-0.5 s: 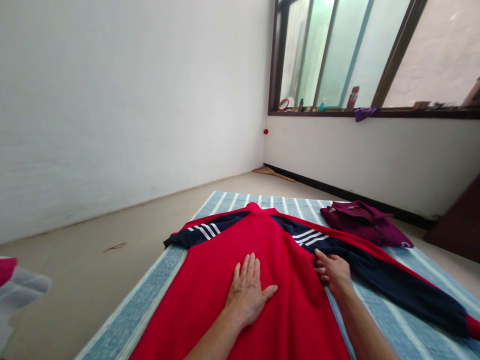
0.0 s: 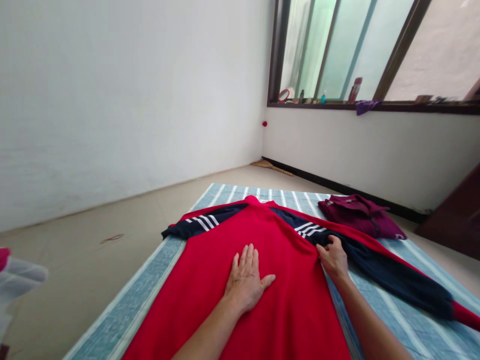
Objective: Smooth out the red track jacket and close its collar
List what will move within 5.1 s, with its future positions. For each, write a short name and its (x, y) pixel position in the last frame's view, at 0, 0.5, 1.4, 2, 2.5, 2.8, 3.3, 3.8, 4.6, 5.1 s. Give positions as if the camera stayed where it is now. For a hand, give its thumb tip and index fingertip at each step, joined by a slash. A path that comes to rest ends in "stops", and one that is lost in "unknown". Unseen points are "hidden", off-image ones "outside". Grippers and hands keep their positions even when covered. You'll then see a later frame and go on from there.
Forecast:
right hand: (318, 244)/(327, 237) (312, 255)/(321, 266) (329, 278)/(331, 294) (318, 259)/(321, 270) (321, 262)/(321, 273) (315, 246)/(319, 261) (318, 248)/(324, 252) (315, 255)/(313, 259) (305, 241)/(301, 237) (292, 234)/(289, 232)

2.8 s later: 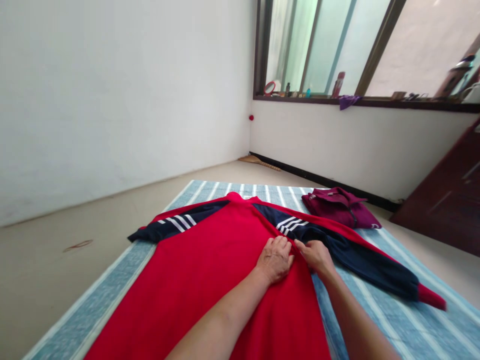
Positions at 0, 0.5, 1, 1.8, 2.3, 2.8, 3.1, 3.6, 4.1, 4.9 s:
red track jacket with navy sleeves: (231, 272) (230, 277) (233, 277) (229, 278) (233, 286) (233, 281) (231, 277) (228, 275) (228, 270) (233, 272)
left hand: (294, 258)/(292, 249) (296, 257)/(295, 246) (292, 255)/(291, 243) (291, 259)/(285, 240) (276, 254)/(269, 238) (263, 251)/(260, 237) (239, 248)/(235, 235) (226, 238)/(225, 228) (226, 228)/(223, 220) (228, 227)/(227, 218)
right hand: (296, 243)/(301, 257) (300, 244)/(305, 248) (295, 253)/(294, 257) (287, 238)/(283, 235) (273, 232)/(271, 230) (266, 239)/(269, 232) (245, 234)/(247, 225) (235, 239)/(238, 230) stops

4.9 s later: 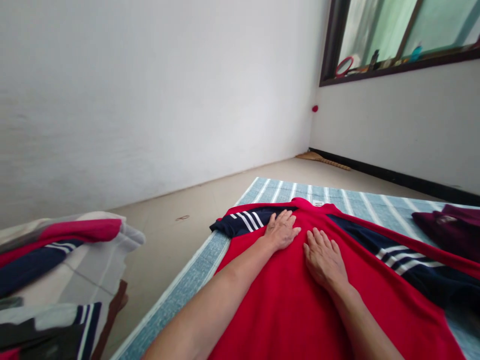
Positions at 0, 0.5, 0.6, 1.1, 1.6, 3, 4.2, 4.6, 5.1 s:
red track jacket with navy sleeves: (304, 285) (305, 305) (307, 309) (302, 311) (305, 290) (300, 269) stops
left hand: (298, 229)/(295, 218) (277, 257)/(272, 239) (273, 284)/(270, 257) (224, 342)/(232, 300) (248, 299)/(254, 275) (303, 206)/(304, 205) (297, 203)/(298, 200) (297, 203)/(299, 198) (294, 200)/(297, 198)

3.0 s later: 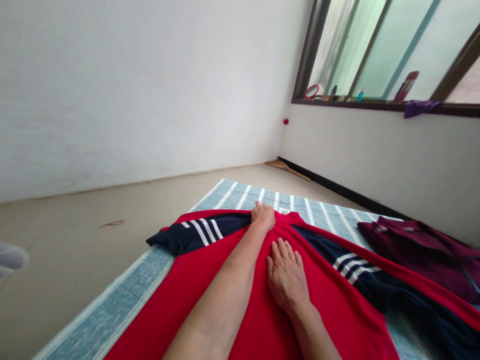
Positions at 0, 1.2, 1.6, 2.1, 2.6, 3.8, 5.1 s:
left hand: (270, 217)/(271, 216) (265, 214)/(266, 211) (265, 214)/(267, 208) (262, 211)/(265, 208) (262, 210)/(261, 207) (261, 213)/(262, 213) (266, 216)/(265, 214)

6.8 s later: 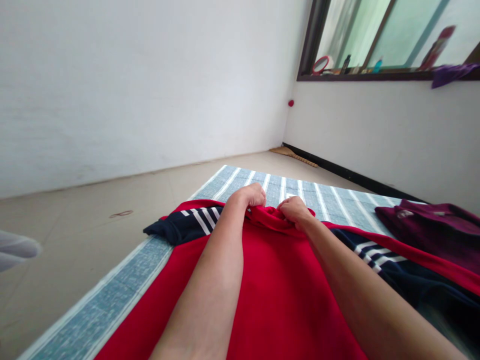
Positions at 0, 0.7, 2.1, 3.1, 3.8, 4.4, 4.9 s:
right hand: (272, 207)/(275, 211) (279, 219)/(275, 219) (273, 203)/(278, 209) (263, 197)/(266, 202) (264, 205)/(266, 203) (261, 198)/(263, 201) (260, 198)/(262, 202)

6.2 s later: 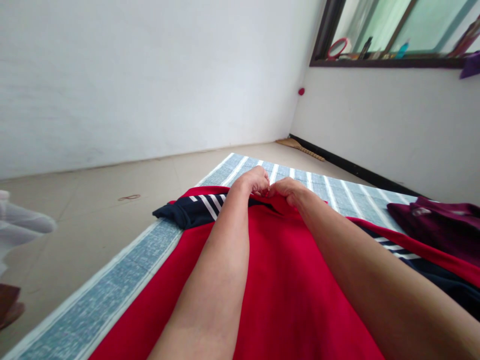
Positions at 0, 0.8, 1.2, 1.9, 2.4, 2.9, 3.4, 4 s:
left hand: (267, 195)/(270, 193) (266, 197)/(274, 194) (269, 192)/(273, 189) (268, 191)/(270, 191) (278, 189)/(284, 183) (294, 204)/(300, 204) stops
right hand: (266, 188)/(268, 192) (267, 183)/(270, 187) (273, 186)/(276, 178) (277, 191)/(276, 182) (308, 210)/(299, 204) (314, 205)/(312, 207) (317, 209)/(317, 208) (321, 205)/(323, 207)

